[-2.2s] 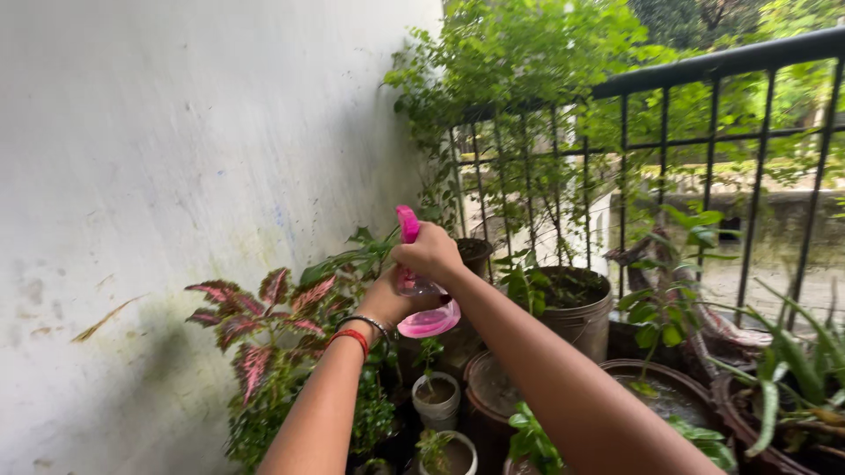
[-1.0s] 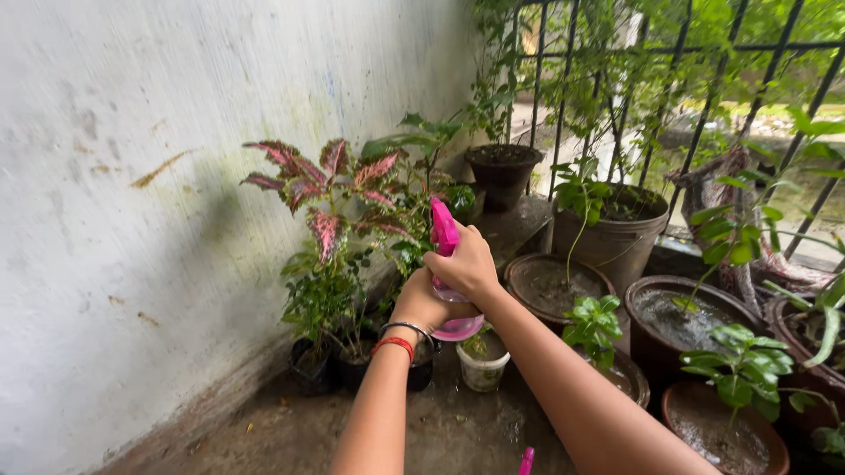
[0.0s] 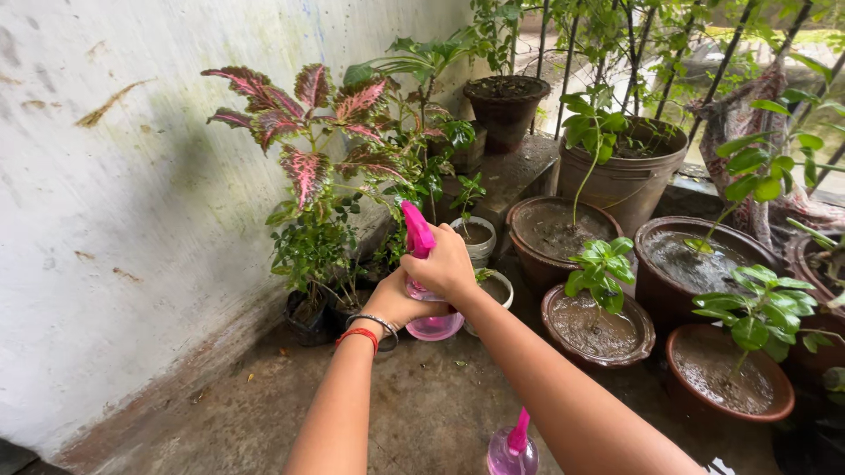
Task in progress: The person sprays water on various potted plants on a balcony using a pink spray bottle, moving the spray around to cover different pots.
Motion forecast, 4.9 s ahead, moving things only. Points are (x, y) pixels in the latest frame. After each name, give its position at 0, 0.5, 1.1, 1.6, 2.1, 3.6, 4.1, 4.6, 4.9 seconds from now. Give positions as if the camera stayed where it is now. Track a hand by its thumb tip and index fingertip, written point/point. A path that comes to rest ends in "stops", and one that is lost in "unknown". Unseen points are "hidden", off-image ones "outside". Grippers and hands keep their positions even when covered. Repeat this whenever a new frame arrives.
pink spray bottle: (425, 272) (436, 262) (441, 256) (440, 256) (415, 220) (394, 179) (429, 177) (423, 180) (410, 183)
left hand: (451, 312)/(434, 266) (460, 299)/(444, 256) (463, 295)/(451, 254) (461, 295)/(447, 253) (442, 263)/(427, 211) (422, 231)/(393, 172) (456, 232)/(428, 168) (448, 234)/(421, 180) (435, 234)/(408, 181)
right hand: (408, 259)/(415, 246) (419, 246)/(425, 230) (424, 243)/(430, 224) (423, 241)/(425, 222) (392, 208)/(393, 180) (366, 172)/(369, 136) (407, 172)/(410, 137) (400, 176)/(409, 145) (381, 176)/(390, 126)

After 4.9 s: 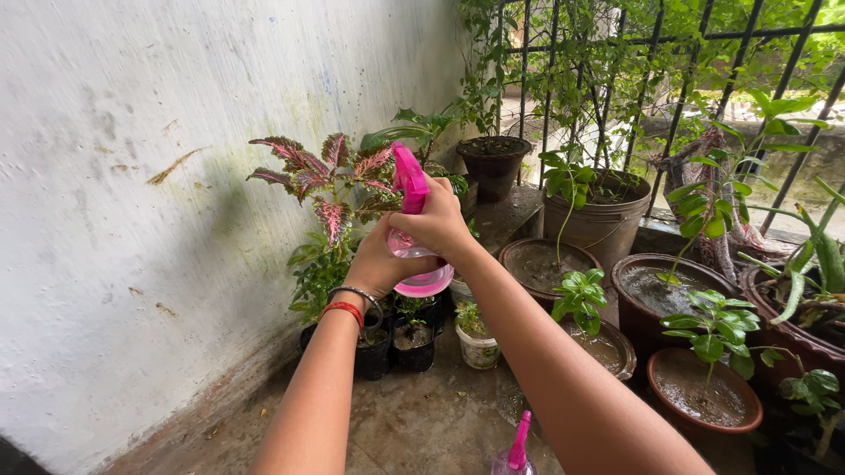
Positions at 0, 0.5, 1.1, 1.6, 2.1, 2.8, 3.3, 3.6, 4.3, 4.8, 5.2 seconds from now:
pink spray bottle: (416, 224) (399, 229) (394, 229) (392, 229) (390, 228) (390, 228) (395, 225) (401, 225) (425, 222) (454, 218) (479, 216)
left hand: (437, 264)/(414, 223) (424, 270)/(404, 222) (420, 271)/(394, 223) (416, 271)/(392, 226) (413, 270)/(389, 227) (413, 270)/(388, 224) (416, 268)/(393, 221) (422, 268)/(401, 221) (446, 265)/(422, 219) (473, 262)/(451, 219) (497, 260)/(477, 220)
right hand: (393, 219)/(399, 181) (378, 229)/(371, 192) (373, 228)/(367, 192) (370, 226)/(370, 198) (368, 222)/(371, 200) (371, 221)/(369, 197) (376, 218)/(376, 196) (382, 218)/(385, 201) (407, 214)/(412, 199) (437, 209)/(441, 193) (460, 208)/(466, 193)

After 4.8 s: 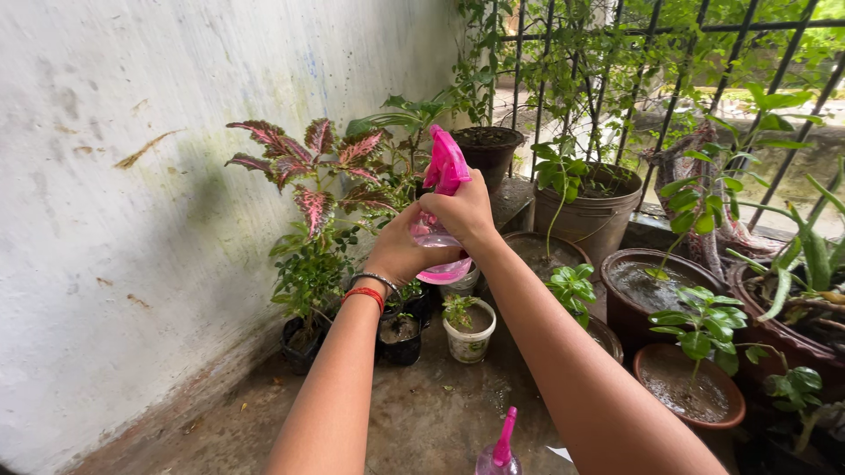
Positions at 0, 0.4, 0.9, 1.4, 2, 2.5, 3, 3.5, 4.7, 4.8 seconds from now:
pink spray bottle: (444, 210) (469, 208) (485, 214) (507, 221) (519, 232) (519, 245) (510, 259) (508, 237) (482, 217) (482, 217)
left hand: (462, 256)/(440, 211) (487, 253)/(467, 212) (499, 258)/(483, 215) (523, 262)/(504, 220) (534, 272)/(516, 231) (534, 291)/(514, 243) (526, 303)/(514, 255) (521, 282)/(504, 237) (498, 258)/(484, 215) (495, 260)/(482, 216)
right hand: (425, 200)/(430, 184) (450, 199)/(456, 184) (466, 204)/(471, 180) (488, 212)/(492, 184) (503, 221)/(510, 200) (502, 233)/(510, 215) (498, 248)/(502, 228) (491, 227)/(497, 199) (457, 207)/(470, 186) (463, 208)/(473, 191)

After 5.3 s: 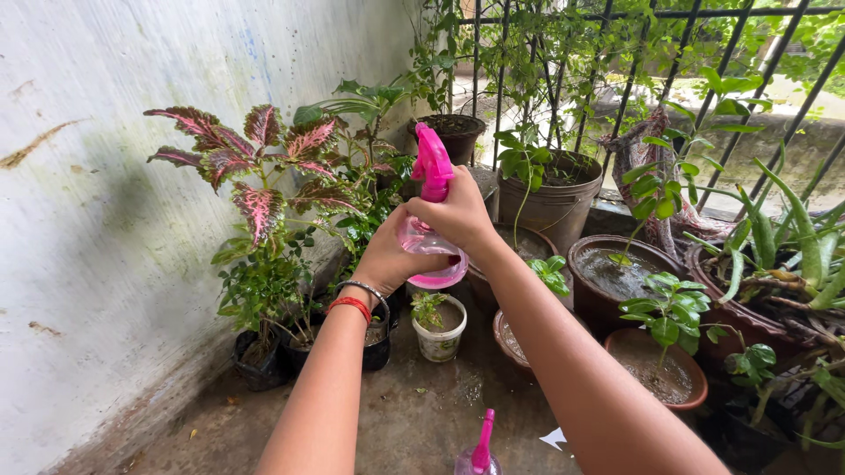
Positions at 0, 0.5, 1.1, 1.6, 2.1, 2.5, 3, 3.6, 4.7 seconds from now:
pink spray bottle: (432, 211) (472, 207) (610, 194) (725, 199) (822, 220) outside outside outside outside
left hand: (451, 261)/(433, 211) (484, 265)/(470, 209) (625, 247)/(611, 189) (760, 252)/(729, 191) outside/(826, 215) outside outside outside outside
right hand: (412, 206)/(419, 180) (452, 200)/(460, 169) (589, 180)/(602, 167) (705, 183)/(714, 187) (791, 198)/(808, 204) outside outside outside outside

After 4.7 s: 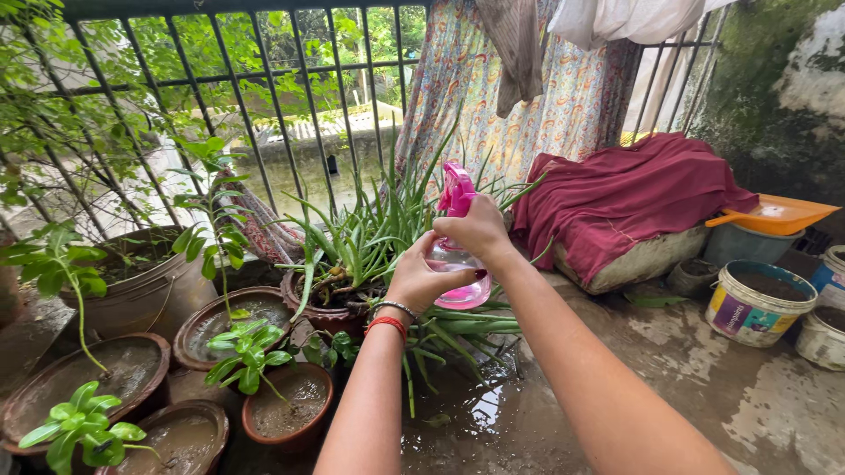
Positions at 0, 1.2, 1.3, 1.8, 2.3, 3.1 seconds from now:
pink spray bottle: (458, 239) (391, 257) (389, 258) (380, 268) (371, 271) (334, 295)
left hand: (475, 277)/(455, 237) (409, 291)/(393, 254) (406, 292)/(391, 254) (397, 302)/(380, 263) (386, 307)/(369, 270) (352, 326)/(336, 290)
right hand: (442, 223)/(452, 225) (373, 245)/(385, 244) (370, 247)/(379, 243) (363, 256)/(373, 256) (354, 259)/(364, 258) (316, 282)/(321, 281)

